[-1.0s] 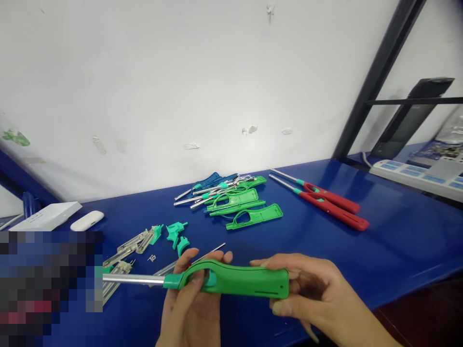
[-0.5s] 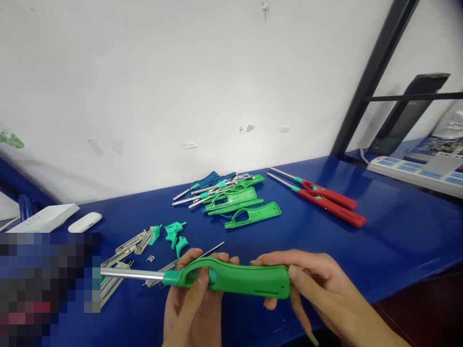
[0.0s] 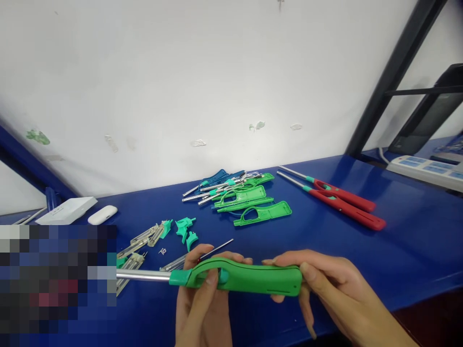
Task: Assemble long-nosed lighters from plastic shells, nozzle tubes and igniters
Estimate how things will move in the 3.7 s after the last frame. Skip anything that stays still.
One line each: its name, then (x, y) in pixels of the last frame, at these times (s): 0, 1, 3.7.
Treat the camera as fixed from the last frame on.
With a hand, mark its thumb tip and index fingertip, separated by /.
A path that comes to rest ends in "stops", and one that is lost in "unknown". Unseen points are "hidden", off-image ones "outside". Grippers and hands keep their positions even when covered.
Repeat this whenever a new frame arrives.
green long-nosed lighter: (200, 277) (192, 295) (207, 303)
right hand: (294, 263)/(268, 270) (292, 274)/(273, 279) (273, 292)/(266, 286)

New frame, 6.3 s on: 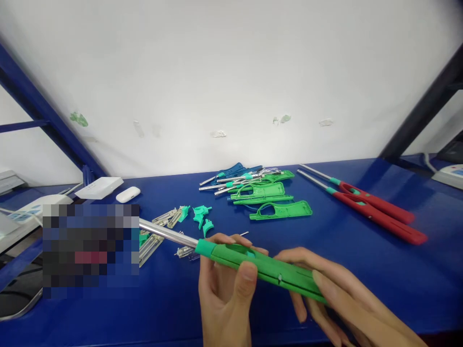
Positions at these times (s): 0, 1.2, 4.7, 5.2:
green long-nosed lighter: (226, 255) (235, 273) (226, 240) (226, 240)
left hand: (247, 258)/(235, 243) (286, 290)/(259, 275) (165, 244)/(175, 247) (175, 233)/(178, 232)
right hand: (304, 269)/(276, 255) (303, 301)/(285, 278) unknown

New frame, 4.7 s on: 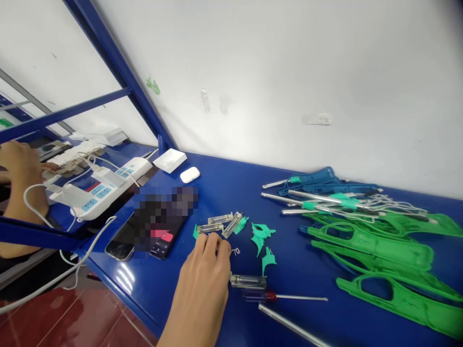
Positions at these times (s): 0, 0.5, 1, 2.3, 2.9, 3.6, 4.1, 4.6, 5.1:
green long-nosed lighter: (307, 335) (307, 335) (307, 335) outside outside outside outside outside outside
small silver screw: hidden (241, 259) outside outside outside outside hidden hidden hidden
left hand: (219, 252)/(227, 257) (234, 266)/(237, 264) outside outside outside outside outside outside outside

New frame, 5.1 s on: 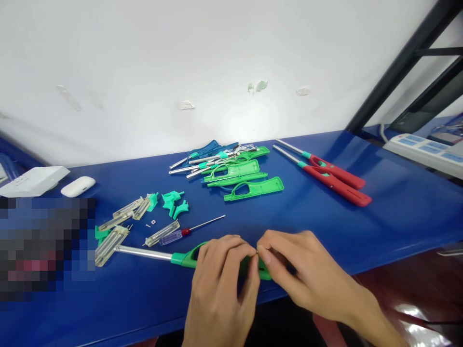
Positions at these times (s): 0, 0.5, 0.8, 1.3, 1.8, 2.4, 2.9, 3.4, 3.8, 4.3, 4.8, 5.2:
screwdriver with purple and red handle: (190, 230) (190, 230) (190, 230) (190, 230) (190, 230) (190, 230) (190, 230) (190, 230) (190, 230) (190, 230) (190, 228) (302, 204)
left hand: (244, 255)/(256, 259) (258, 262)/(262, 251) (258, 261)/(263, 250) (257, 262)/(264, 254) (259, 263)/(261, 252) (256, 261)/(260, 251) (258, 262)/(260, 249) (261, 264)/(259, 248) (260, 263)/(259, 245) (263, 265)/(261, 249) (266, 267)/(260, 250) (261, 263)/(261, 247)
right hand: (259, 252)/(268, 268) (270, 249)/(284, 270) (269, 256)/(280, 270) (266, 253)/(282, 271) (262, 250)/(283, 273) (263, 246)/(285, 270) (265, 240)/(287, 265) (260, 245)/(289, 267) (260, 245)/(288, 266) (261, 226)/(270, 241) (209, 213)/(210, 220) (277, 220)/(276, 233)

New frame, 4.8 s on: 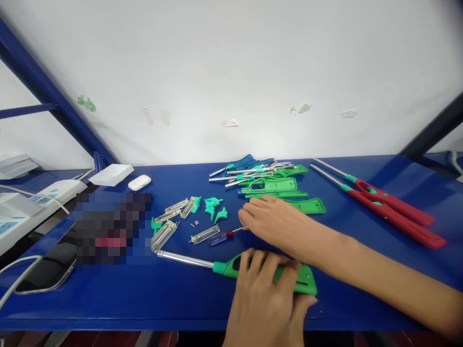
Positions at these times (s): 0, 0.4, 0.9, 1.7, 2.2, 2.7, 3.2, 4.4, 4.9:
screwdriver with purple and red handle: (232, 232) (368, 228) (336, 249) (332, 236) (339, 239) (337, 241) (335, 244) (331, 268) (345, 258)
left hand: (308, 289)/(303, 269) (304, 283)/(306, 266) (302, 282)/(308, 267) (300, 282)/(308, 267) (301, 283)/(307, 268) (302, 284)/(308, 269) (300, 281)/(308, 268) (326, 282)/(330, 266) (330, 265)/(354, 263)
right hand: (247, 222)/(249, 229) (331, 241)/(329, 254) (312, 257)/(308, 267) (314, 251)/(303, 252) (317, 254)/(319, 272) (317, 255)/(317, 270) (318, 257)/(314, 268) (305, 265)/(316, 281) outside/(407, 218)

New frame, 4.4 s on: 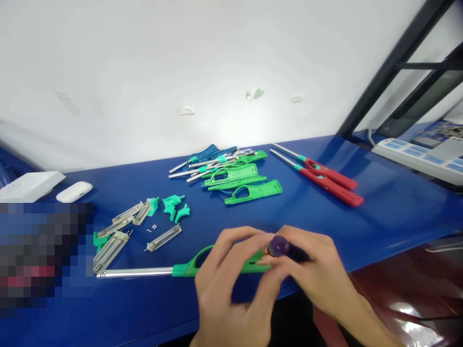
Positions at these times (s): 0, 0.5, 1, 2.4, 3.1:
screwdriver with purple and red handle: (277, 248) (284, 236) (276, 241) hidden hidden
left hand: (275, 261)/(273, 247) (278, 244)/(295, 238) (264, 251)/(279, 250) (250, 271)/(275, 233) (251, 269)/(278, 239)
right hand: (261, 248)/(270, 260) (364, 229)/(326, 191) (292, 235)/(274, 230) (276, 244)/(267, 248) (284, 239)/(273, 250)

